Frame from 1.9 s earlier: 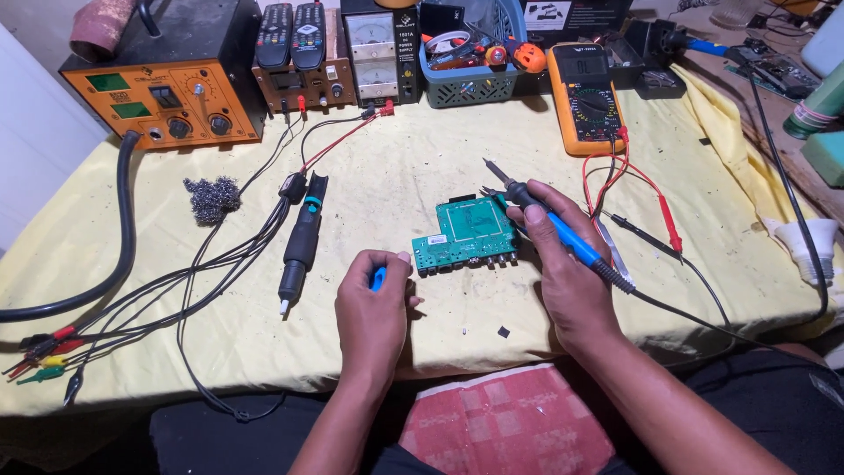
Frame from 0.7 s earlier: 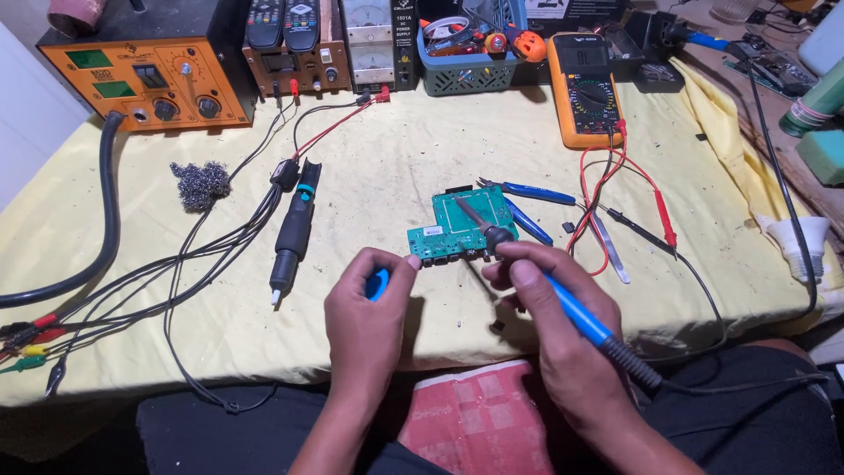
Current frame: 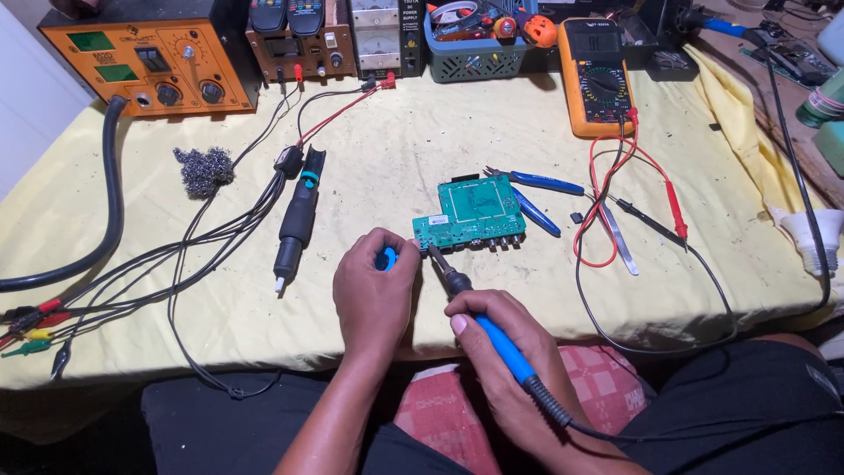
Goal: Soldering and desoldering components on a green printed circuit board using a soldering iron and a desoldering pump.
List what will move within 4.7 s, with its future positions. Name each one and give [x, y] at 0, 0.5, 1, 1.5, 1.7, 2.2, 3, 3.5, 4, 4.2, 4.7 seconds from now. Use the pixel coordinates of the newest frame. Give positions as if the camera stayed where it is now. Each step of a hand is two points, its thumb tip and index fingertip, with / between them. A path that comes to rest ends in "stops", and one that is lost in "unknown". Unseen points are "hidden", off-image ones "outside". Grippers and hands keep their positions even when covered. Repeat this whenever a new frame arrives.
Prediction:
blue-handled soldering iron: [491, 331] [484, 331] [477, 336] [476, 335] [477, 336] [477, 335] [475, 335] [476, 336] [475, 336] [474, 336] [474, 344]
right hand: [459, 319]/[447, 314] [453, 319]/[441, 314] [445, 326]/[433, 326] [446, 327]/[435, 327] [447, 326]/[434, 325] [446, 325]/[435, 323] [446, 327]/[434, 325] [445, 327]/[434, 324] [446, 328]/[434, 326] [446, 326]/[434, 325] [441, 332]/[430, 325]

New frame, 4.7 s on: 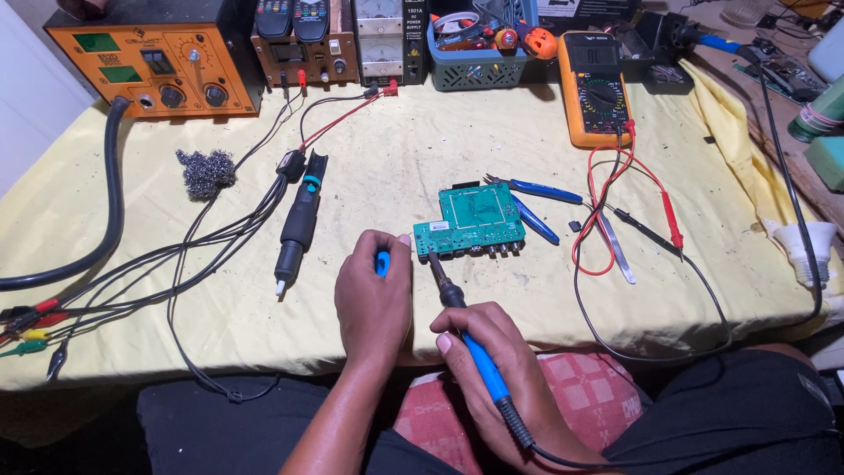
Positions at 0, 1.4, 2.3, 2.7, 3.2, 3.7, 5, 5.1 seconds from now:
blue-handled soldering iron: [475, 348] [476, 345] [474, 348] [469, 351] [457, 355] [460, 355] [470, 351] [470, 351]
right hand: [442, 336]/[431, 329] [442, 335]/[432, 316] [436, 337]/[436, 332] [431, 345]/[432, 331] [419, 358]/[426, 333] [420, 356]/[427, 332] [435, 350]/[435, 330] [434, 350]/[434, 331]

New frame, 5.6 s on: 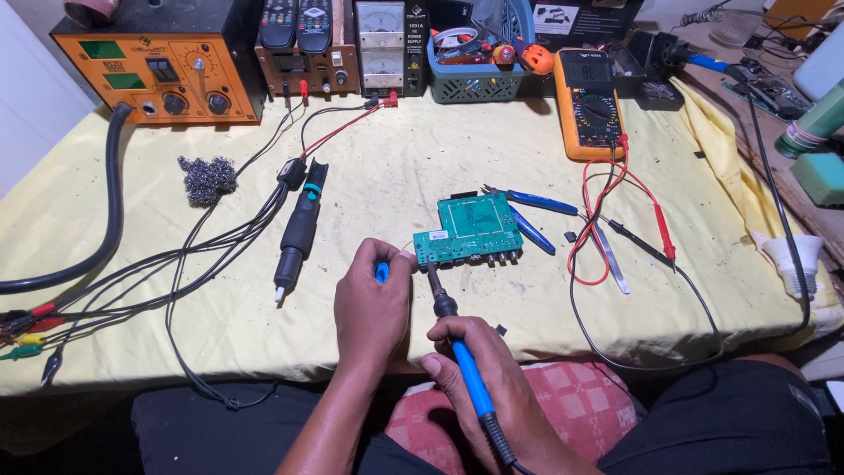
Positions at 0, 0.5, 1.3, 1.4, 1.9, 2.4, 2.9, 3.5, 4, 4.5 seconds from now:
blue-handled soldering iron: [464, 359] [468, 358] [473, 356] [473, 356] [473, 356] [473, 357] [474, 358] [473, 357] [472, 355] [480, 352]
right hand: [431, 359]/[429, 338] [434, 358]/[433, 337] [439, 351]/[437, 334] [438, 352]/[437, 335] [438, 351]/[435, 336] [439, 352]/[435, 337] [440, 351]/[437, 339] [437, 349]/[434, 338] [439, 349]/[435, 343] [447, 345]/[444, 338]

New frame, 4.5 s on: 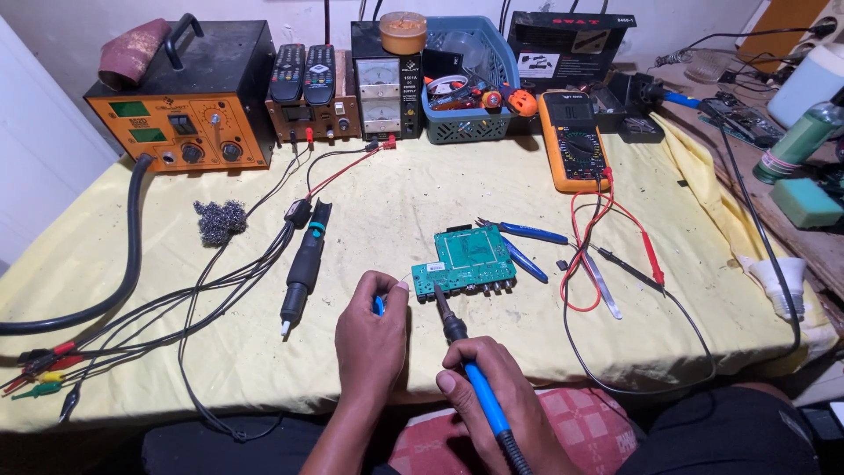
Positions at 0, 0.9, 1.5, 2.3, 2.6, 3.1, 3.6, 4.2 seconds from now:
blue-handled soldering iron: [476, 379] [465, 386] [466, 387] [474, 383] [549, 319] [613, 267] [625, 266] [625, 267]
small blue solder wire spool: [378, 305] [380, 307] [381, 305] [359, 305] [367, 306] [390, 320] [399, 322] [401, 320]
left hand: [400, 285]/[399, 304] [401, 287]/[400, 306] [401, 285]/[401, 305] [373, 271]/[380, 298] [389, 274]/[392, 299] [408, 295]/[410, 315] [426, 298]/[420, 323] [426, 297]/[420, 325]
right hand: [443, 373]/[441, 366] [432, 381]/[433, 376] [433, 382]/[436, 379] [443, 379]/[435, 358] [514, 311]/[510, 258] [574, 260]/[580, 240] [608, 239]/[591, 256] [606, 245]/[590, 264]

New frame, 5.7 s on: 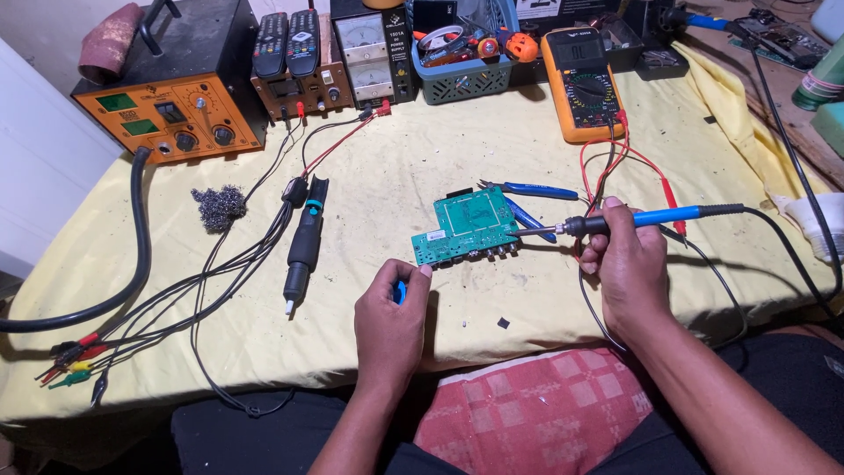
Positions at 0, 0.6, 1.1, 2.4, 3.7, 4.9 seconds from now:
small blue solder wire spool: [401, 292] [399, 291] [401, 293] [399, 291] [397, 254] [397, 253]
left hand: [423, 273]/[426, 286] [422, 272]/[426, 286] [424, 272]/[427, 289] [424, 272]/[426, 288] [438, 263]/[416, 234] [440, 264]/[415, 235]

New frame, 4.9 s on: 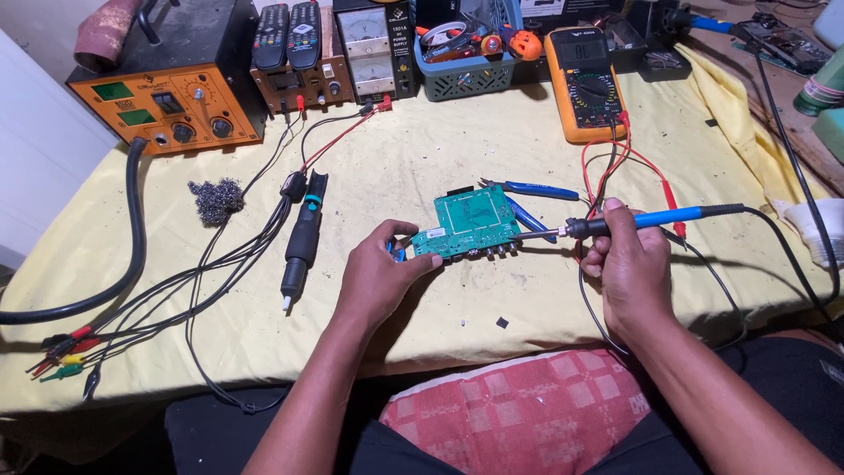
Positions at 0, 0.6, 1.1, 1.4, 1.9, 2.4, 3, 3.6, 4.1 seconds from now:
blue-handled soldering iron: [633, 222] [635, 222] [635, 223] [636, 222] [636, 223] [635, 222] [635, 224] [641, 250] [624, 299]
right hand: [609, 201]/[600, 220] [611, 203]/[602, 221] [609, 204]/[602, 220] [608, 203]/[601, 220] [609, 203]/[602, 220] [607, 202]/[601, 220] [608, 205]/[601, 220] [596, 241]/[590, 220] [577, 289]/[568, 271]

